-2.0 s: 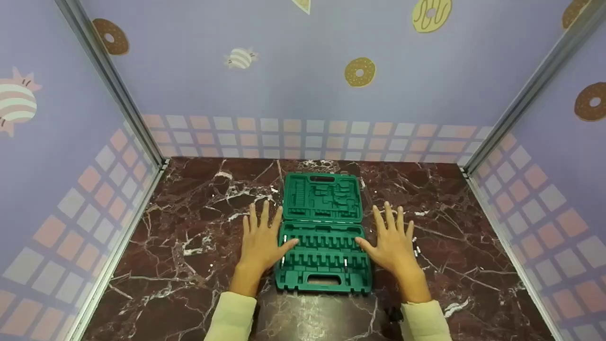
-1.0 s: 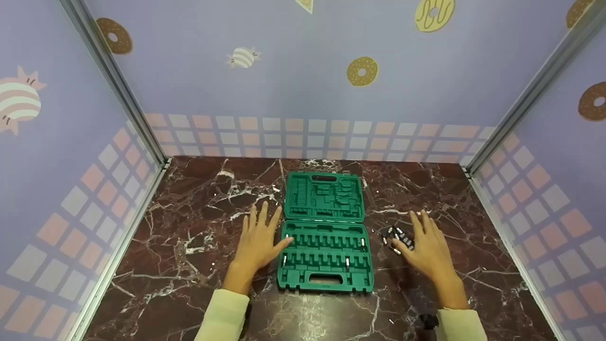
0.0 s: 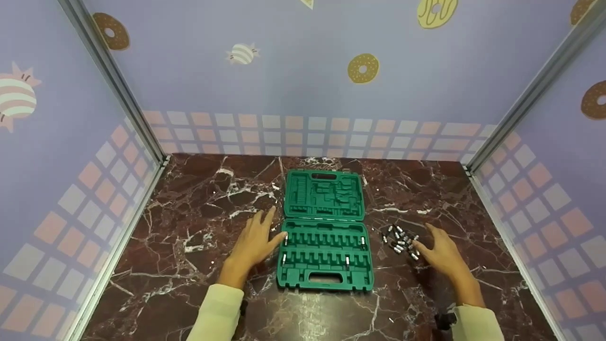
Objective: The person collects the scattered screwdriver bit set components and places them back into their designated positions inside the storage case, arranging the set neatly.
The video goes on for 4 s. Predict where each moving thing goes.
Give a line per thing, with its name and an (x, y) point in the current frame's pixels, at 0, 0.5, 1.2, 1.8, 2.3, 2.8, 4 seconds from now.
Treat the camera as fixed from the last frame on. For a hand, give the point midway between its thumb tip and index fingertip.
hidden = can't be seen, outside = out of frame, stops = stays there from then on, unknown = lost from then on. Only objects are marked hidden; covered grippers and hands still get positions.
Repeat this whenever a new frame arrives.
chrome socket bit: hidden (419, 247) (419, 247) (421, 247) (422, 247) (423, 247) (410, 235)
right hand: (417, 228) (421, 237) (417, 241) (417, 243) (418, 243) (420, 244) (406, 231)

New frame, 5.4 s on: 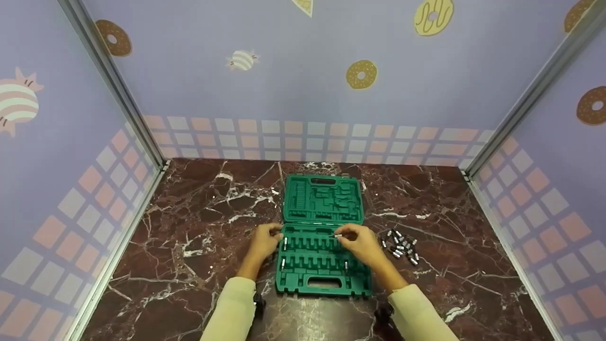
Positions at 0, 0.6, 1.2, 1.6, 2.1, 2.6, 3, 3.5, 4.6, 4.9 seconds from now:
chrome socket bit: (337, 236) (319, 236) (302, 241) (296, 240) stops
right hand: (332, 232) (314, 232) (296, 237) (292, 234) (288, 235) (287, 233) stops

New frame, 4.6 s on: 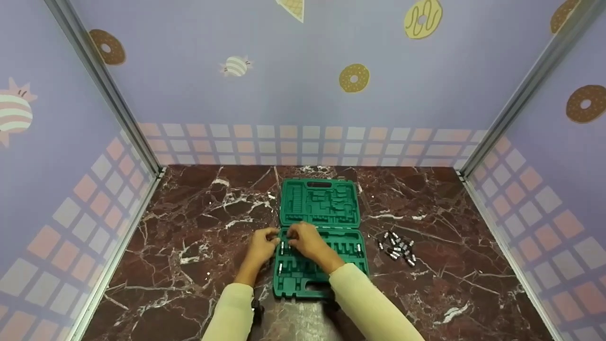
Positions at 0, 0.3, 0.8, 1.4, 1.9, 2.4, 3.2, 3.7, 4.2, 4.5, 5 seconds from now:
right hand: (284, 235) (287, 234) (295, 231) (318, 226) (343, 226) (367, 232) (406, 238) (411, 247) stops

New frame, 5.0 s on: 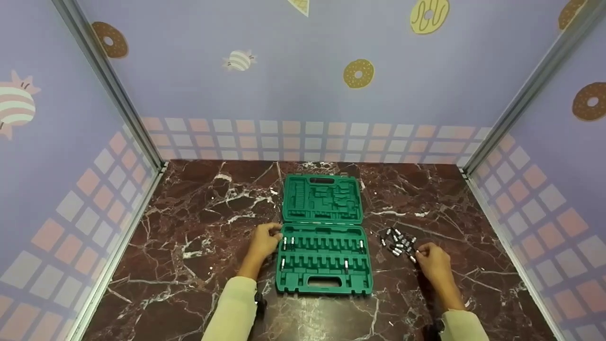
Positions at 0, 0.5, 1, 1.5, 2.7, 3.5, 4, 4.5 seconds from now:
chrome socket bit: (418, 251) (421, 247) (410, 243) (393, 241) (339, 234) (314, 237) (303, 239) (301, 238)
right hand: (415, 248) (417, 242) (406, 239) (387, 236) (334, 230) (308, 233) (298, 235) (296, 234)

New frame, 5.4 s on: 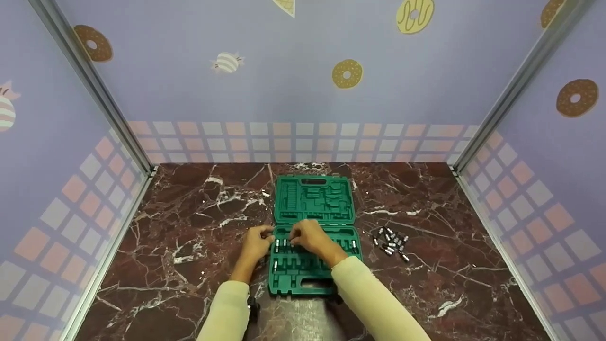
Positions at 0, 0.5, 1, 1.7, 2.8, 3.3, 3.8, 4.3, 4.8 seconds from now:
right hand: (286, 236) (286, 234) (287, 232) (291, 234) (339, 232) (364, 237) (387, 244) (399, 252) (401, 254)

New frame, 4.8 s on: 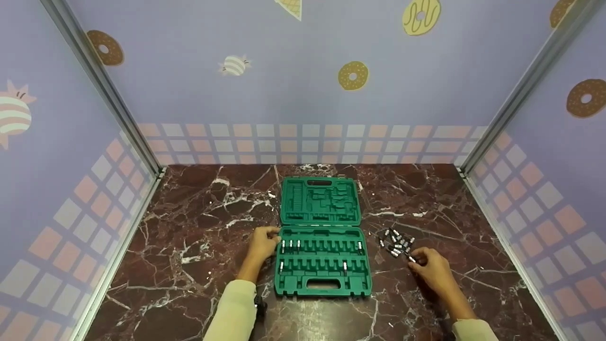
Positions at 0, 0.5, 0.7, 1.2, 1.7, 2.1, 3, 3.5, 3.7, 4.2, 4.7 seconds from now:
chrome socket bit: (412, 260) (412, 260) (411, 260) (405, 258) (389, 251) (370, 246) (335, 242) (316, 242) (311, 242) (306, 242) (306, 243)
right hand: (407, 256) (408, 257) (407, 257) (400, 254) (383, 247) (364, 243) (329, 238) (311, 239) (306, 238) (300, 235) (300, 234)

